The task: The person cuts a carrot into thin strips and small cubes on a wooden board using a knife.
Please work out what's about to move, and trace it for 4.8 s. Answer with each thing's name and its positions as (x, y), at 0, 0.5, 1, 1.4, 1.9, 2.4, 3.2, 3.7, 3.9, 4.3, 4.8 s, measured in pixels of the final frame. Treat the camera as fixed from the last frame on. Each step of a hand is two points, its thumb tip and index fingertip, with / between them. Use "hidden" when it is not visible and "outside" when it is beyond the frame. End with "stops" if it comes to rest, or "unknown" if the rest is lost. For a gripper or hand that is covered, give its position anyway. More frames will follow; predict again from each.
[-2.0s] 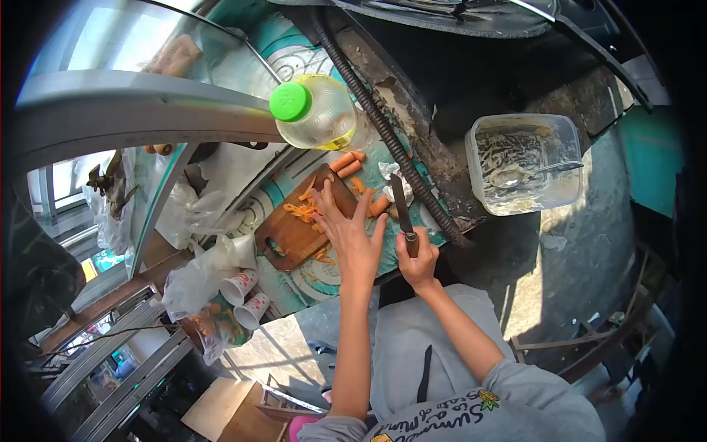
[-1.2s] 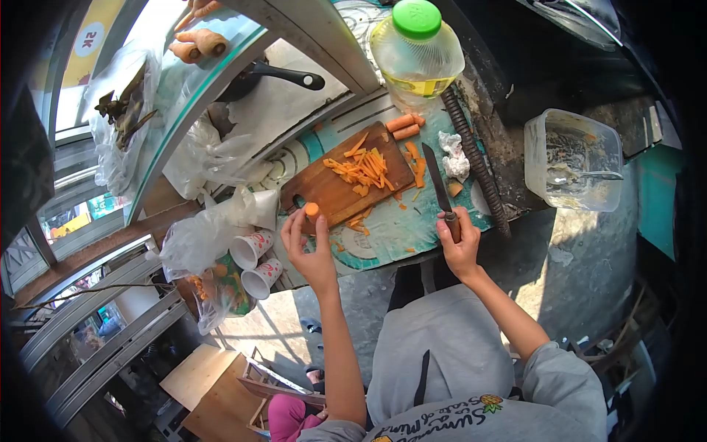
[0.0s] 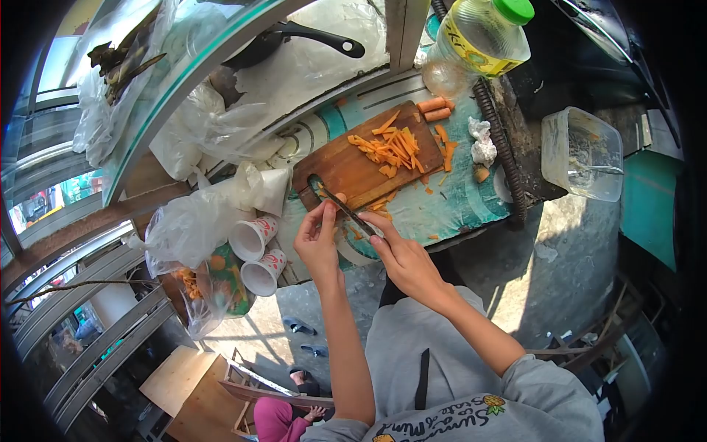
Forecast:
kitchen knife with dark handle: (362, 224) (348, 221) (352, 206) (352, 220) (352, 219) (357, 217) (360, 228) (359, 228) (359, 226) (358, 224) (363, 217)
right hand: (374, 240)/(369, 217) (369, 248)/(355, 220) (368, 229)/(357, 206) (367, 244)/(355, 220) (369, 240)/(357, 218) (372, 238)/(362, 217) (368, 243)/(356, 226) (380, 247)/(365, 221) (378, 249)/(365, 223) (379, 244)/(364, 221) (381, 233)/(368, 213)

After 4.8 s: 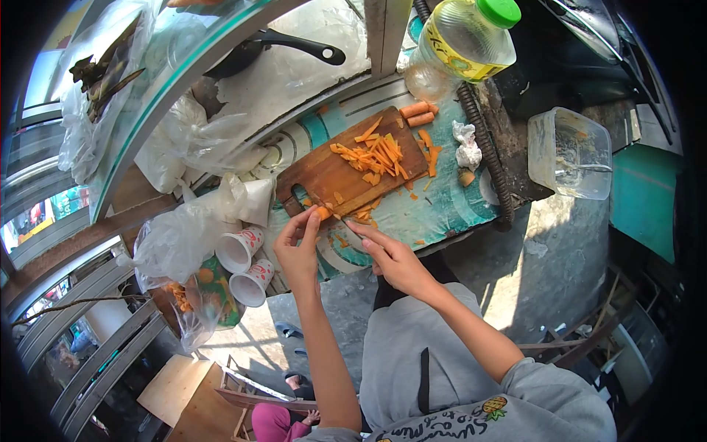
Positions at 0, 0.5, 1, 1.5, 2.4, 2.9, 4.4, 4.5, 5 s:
short carrot piece: (320, 213) (322, 213) (322, 215) (327, 215) (329, 214) (327, 218) stops
left hand: (316, 213)/(313, 206) (315, 212)/(313, 207) (322, 215)/(315, 210) (324, 219)/(315, 212) (326, 218)/(318, 210) (325, 220)/(319, 212) (331, 221)/(326, 218) (332, 221)/(327, 218) (324, 223)/(320, 218)
right hand: (366, 241)/(352, 221) (364, 243)/(353, 224) (375, 257)/(362, 234) (366, 257)/(351, 234) (361, 253)/(348, 234) (365, 247)/(355, 224) (361, 251)/(350, 234) (362, 250)/(351, 233) (360, 246)/(353, 223)

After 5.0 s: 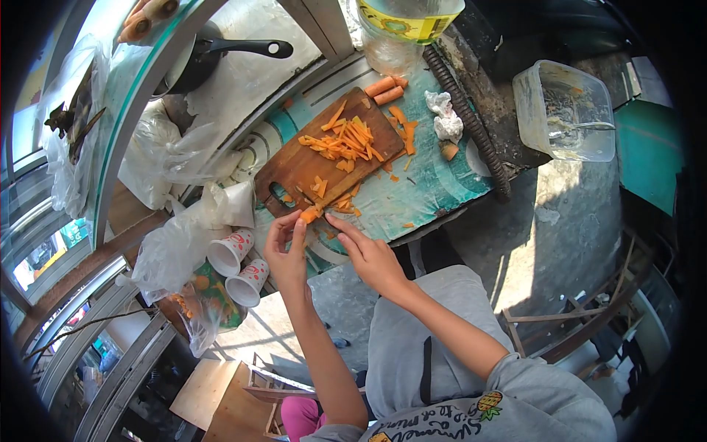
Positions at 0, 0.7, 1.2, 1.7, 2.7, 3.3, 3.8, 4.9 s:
kitchen knife with dark handle: (327, 217) (318, 235) (320, 232) (325, 231) (328, 231) (328, 220) (320, 234) (320, 231)
right hand: (342, 237)/(334, 213) (336, 256)/(323, 232) (342, 254)/(328, 231) (346, 252)/(332, 231) (342, 248)/(329, 231) (342, 239)/(332, 221) (340, 252)/(326, 233) (332, 252)/(320, 235)

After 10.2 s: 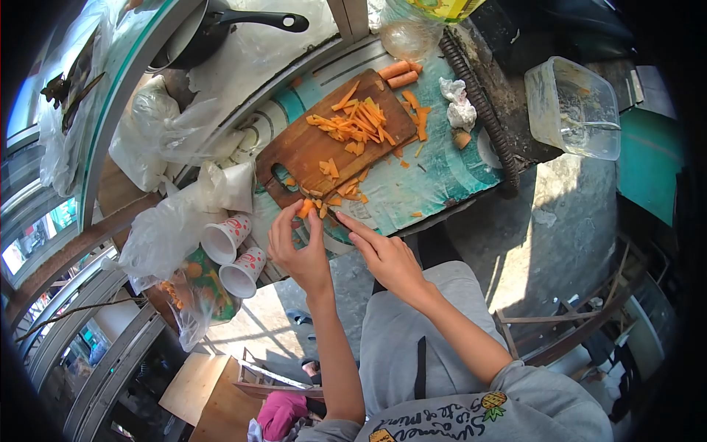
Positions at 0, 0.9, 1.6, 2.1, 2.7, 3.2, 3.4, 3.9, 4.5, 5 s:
kitchen knife with dark handle: (334, 214) (342, 215) (367, 206) (348, 221) (337, 232) (361, 238) (401, 255) (402, 241) (374, 223) (338, 210)
short carrot piece: (306, 209) (297, 208) (281, 198) (297, 214) (298, 218) (296, 213) (294, 211) (295, 186) (304, 183) (305, 184)
left hand: (307, 215)/(297, 203) (297, 213)/(286, 208) (277, 204)/(278, 205) (285, 215)/(295, 221) (291, 221)/(298, 225) (293, 223)/(296, 211) (291, 220)/(295, 208) (301, 193)/(289, 185) (303, 189)/(303, 198) (302, 183)/(302, 190)
right hand: (354, 238)/(343, 216) (359, 240)/(352, 213) (398, 232)/(377, 204) (358, 248)/(351, 218) (346, 257)/(344, 227) (367, 250)/(365, 248) (405, 260)/(403, 268) (402, 263)/(401, 236) (381, 245)/(376, 218) (349, 231)/(346, 199)

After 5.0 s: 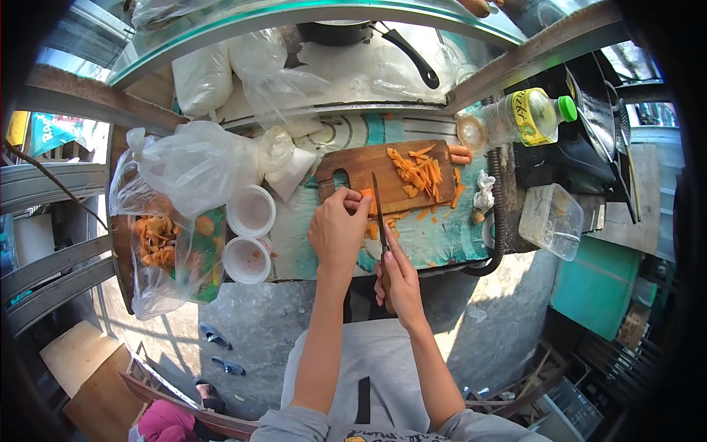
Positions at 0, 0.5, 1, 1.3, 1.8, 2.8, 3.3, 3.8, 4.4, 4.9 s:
kitchen knife with dark handle: (382, 233) (379, 233) (378, 228) (374, 222) (368, 217) (378, 230) (382, 228) (388, 215) (385, 235) (375, 222)
right hand: (390, 253)/(389, 227) (380, 256)/(385, 224) (382, 249)/(386, 219) (375, 243)/(374, 217) (364, 240)/(381, 203) (379, 246)/(394, 214) (381, 259)/(392, 226) (388, 241)/(390, 210) (392, 252)/(386, 225) (384, 258)/(379, 228)

